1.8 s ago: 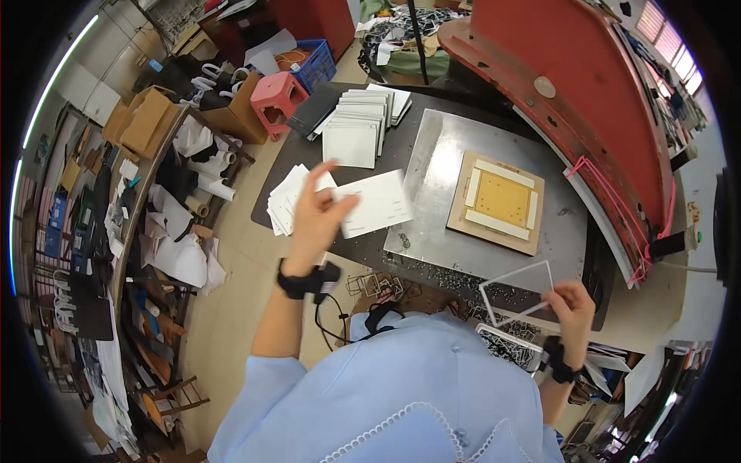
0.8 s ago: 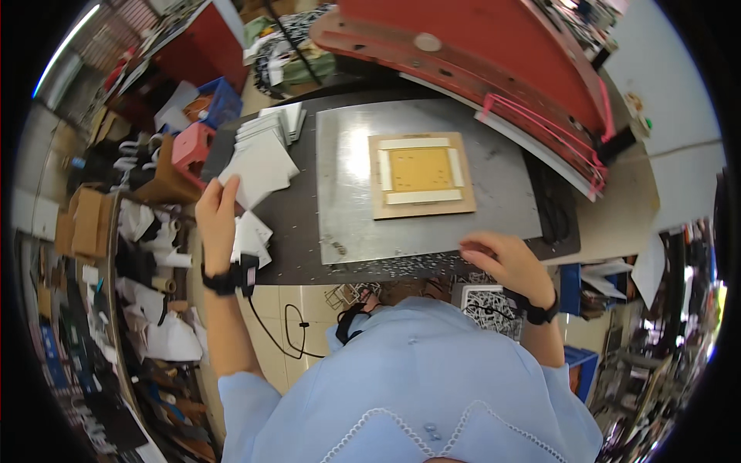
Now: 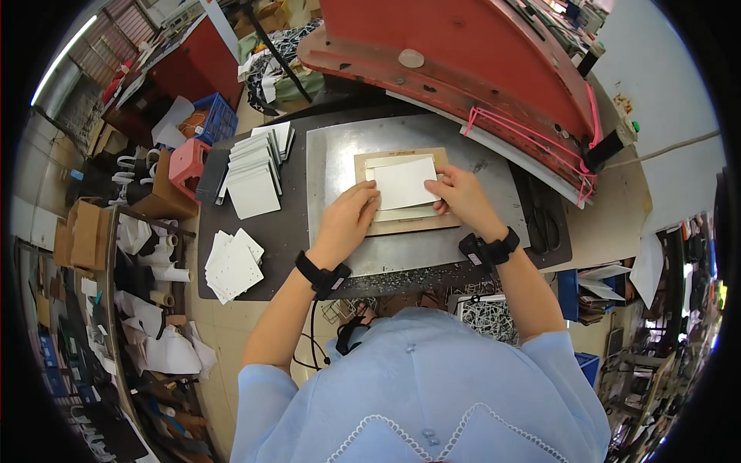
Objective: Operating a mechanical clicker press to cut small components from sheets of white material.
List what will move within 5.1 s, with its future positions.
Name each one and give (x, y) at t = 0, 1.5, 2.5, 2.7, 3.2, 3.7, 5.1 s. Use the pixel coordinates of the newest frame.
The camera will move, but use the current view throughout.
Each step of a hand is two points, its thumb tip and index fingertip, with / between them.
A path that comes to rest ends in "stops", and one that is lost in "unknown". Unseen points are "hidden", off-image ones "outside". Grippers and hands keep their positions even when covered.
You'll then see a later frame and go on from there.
red clicker press swing head: (469, 60) (479, 58) (459, 107) (463, 95) (469, 73) (483, 60) (483, 60)
white rectangular sheet: (405, 184) (371, 208) (371, 208) (371, 208) (414, 185) stops
left hand: (375, 207)/(376, 194) (344, 254)/(352, 246) (346, 256)/(347, 242) (361, 252)/(360, 229) (378, 216)/(380, 193) (377, 216)/(381, 193) (381, 217)/(378, 186)
right hand: (427, 183)/(427, 173) (591, 148)/(610, 137) (471, 263)/(497, 233) (508, 248)/(537, 210) (547, 226)/(591, 202) (423, 233)/(430, 197) (433, 217)/(441, 185)

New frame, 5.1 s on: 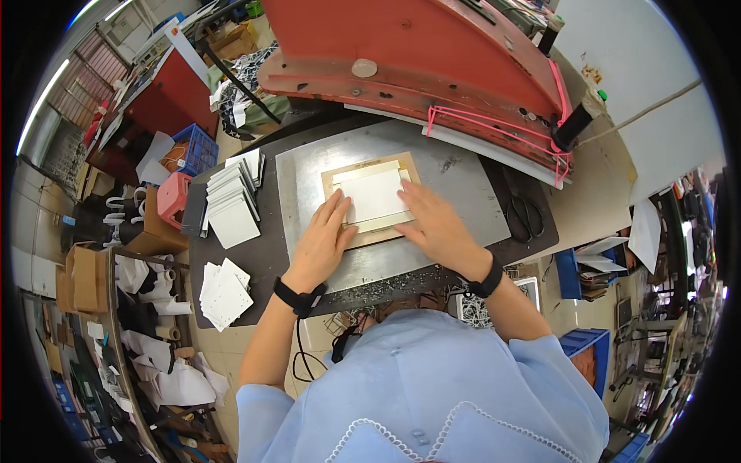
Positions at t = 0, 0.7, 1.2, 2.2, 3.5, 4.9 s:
red clicker press swing head: (428, 56) (428, 56) (424, 103) (347, 144) (429, 86) (415, 59)
white rectangular sheet: (374, 196) (361, 219) (361, 219) (361, 219) (361, 219) (272, 240)
left hand: (354, 230)/(346, 201) (350, 291)/(351, 270) (415, 313)/(426, 265) (225, 302)/(250, 287) (357, 229)/(354, 208) (259, 253)/(253, 236)
right hand: (403, 223)/(406, 189) (564, 116)/(579, 103) (618, 160)/(625, 135) (552, 181)/(531, 182) (564, 150)/(573, 126) (384, 277)/(379, 267)

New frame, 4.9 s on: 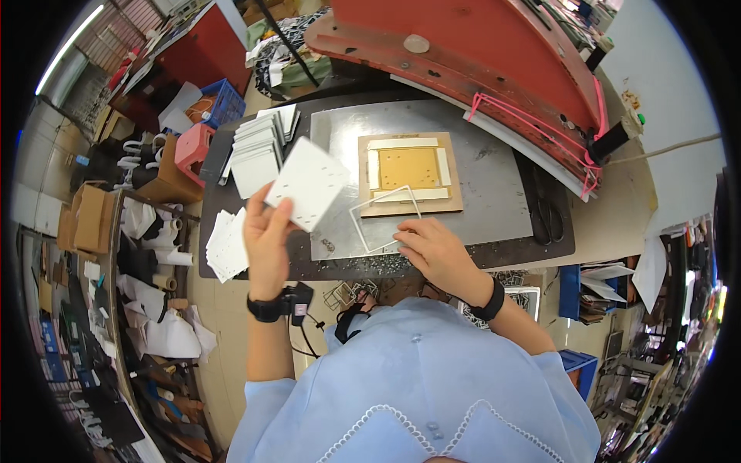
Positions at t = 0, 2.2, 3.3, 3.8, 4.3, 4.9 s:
red clicker press swing head: (475, 46) (475, 46) (475, 46) (484, 47) (478, 96) (416, 109)
white rectangular sheet: (308, 184) (231, 247) stops
white rectangular sheet: (255, 175) (409, 165) (407, 173) stops
left hand: (284, 202)/(280, 185) (384, 186)/(384, 164) (325, 178)/(316, 153) (365, 239)/(370, 232) (455, 290)/(460, 199) (228, 240)/(276, 194)
right hand: (405, 250)/(402, 239) (434, 163)/(436, 166) (579, 132)/(607, 119) (600, 136)/(617, 127) (645, 181)/(651, 163) (615, 161)/(586, 144)

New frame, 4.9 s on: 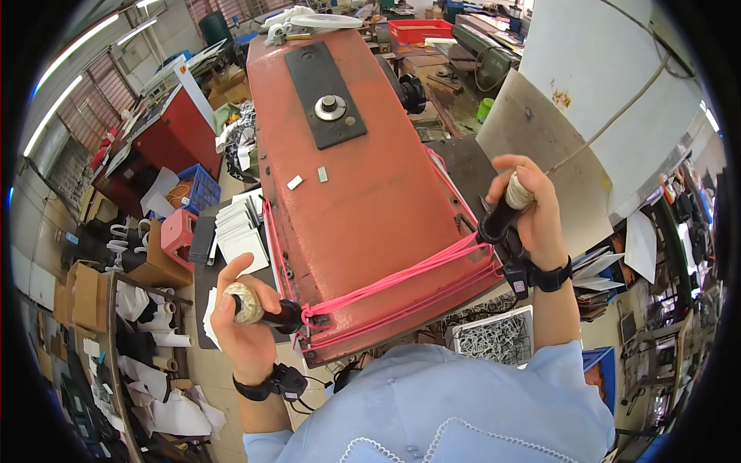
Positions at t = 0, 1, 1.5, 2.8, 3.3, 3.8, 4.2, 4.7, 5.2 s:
red clicker press swing head: (351, 179) (382, 173) (398, 135) (402, 106) stops
white rectangular sheet: (337, 233) (337, 233) (337, 233) (322, 232) (232, 301) stops
white rectangular sheet: (243, 249) (243, 249) (243, 249) (243, 249) (243, 249) (242, 252) (251, 250) (378, 229) (363, 226)
left hand: (221, 297)/(252, 263) (353, 350)/(324, 255) (356, 285)/(351, 256) (317, 251)/(316, 244) (223, 295)/(214, 286) (236, 256)/(225, 258) (231, 254)/(241, 264) (338, 255)/(336, 237) (345, 247)/(343, 234)
right hand: (527, 166)/(499, 163) (538, 147)/(526, 135) (521, 200)/(514, 174) (399, 234)/(407, 233) (515, 309)/(514, 293) (444, 304)/(438, 291) (412, 285)/(407, 277) (399, 224)/(400, 226) (383, 223)/(389, 223)

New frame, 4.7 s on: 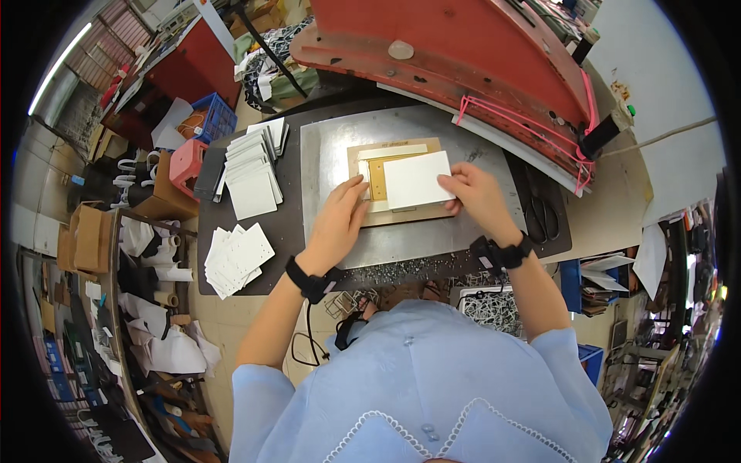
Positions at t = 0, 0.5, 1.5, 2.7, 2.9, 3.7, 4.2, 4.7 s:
red clicker press swing head: (463, 51) (463, 51) (463, 51) (448, 111) (422, 120) (391, 141) (451, 108) (459, 73)
white rectangular sheet: (417, 181) (400, 175) stops
left hand: (366, 205)/(366, 183) (374, 196)/(373, 179) (313, 185)/(303, 155) (464, 337)/(444, 202) (233, 291)/(322, 243) (220, 277)/(275, 251) (459, 334)/(442, 207) (369, 203)/(369, 187)
right hand: (441, 179)/(440, 181) (421, 174)/(426, 175) (557, 132)/(580, 118) (625, 148)/(619, 131) (625, 158)/(598, 129) (596, 173)/(566, 157) (644, 134)/(634, 118) (619, 182)/(593, 148)

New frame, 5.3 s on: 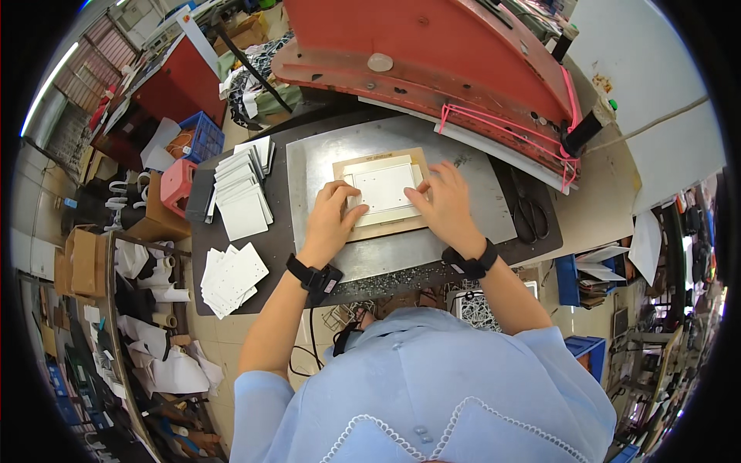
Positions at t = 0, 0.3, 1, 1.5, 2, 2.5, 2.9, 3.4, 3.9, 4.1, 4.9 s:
red clicker press swing head: (446, 56) (446, 56) (446, 56) (446, 56) (446, 56) (446, 56) (446, 56) (446, 56) (447, 56) (444, 52) (439, 118)
white rectangular sheet: (383, 189) (375, 186) (275, 237) (234, 279) stops
white rectangular sheet: (243, 218) (243, 218) (243, 218) (251, 213) (323, 227) (388, 187) (385, 187) (382, 188) (384, 189) (384, 189) hidden
left hand: (364, 209)/(356, 194) (361, 199)/(341, 164) (251, 244)/(251, 228) (240, 222)/(224, 221) (302, 235)/(307, 230) (353, 206)/(351, 195) (364, 210)/(361, 188) (360, 210)/(357, 184) (297, 216)/(302, 202) (340, 252)/(347, 246) (461, 314)/(435, 201)
right hand: (414, 194)/(424, 192) (402, 193)/(409, 192) (448, 218)/(441, 212) (505, 243)/(501, 230) (406, 246)/(395, 240) (414, 180)/(415, 179) (410, 187)/(415, 182) (413, 204)/(409, 192) (578, 117)/(589, 111) (570, 116)/(584, 109) (616, 131)/(609, 115)

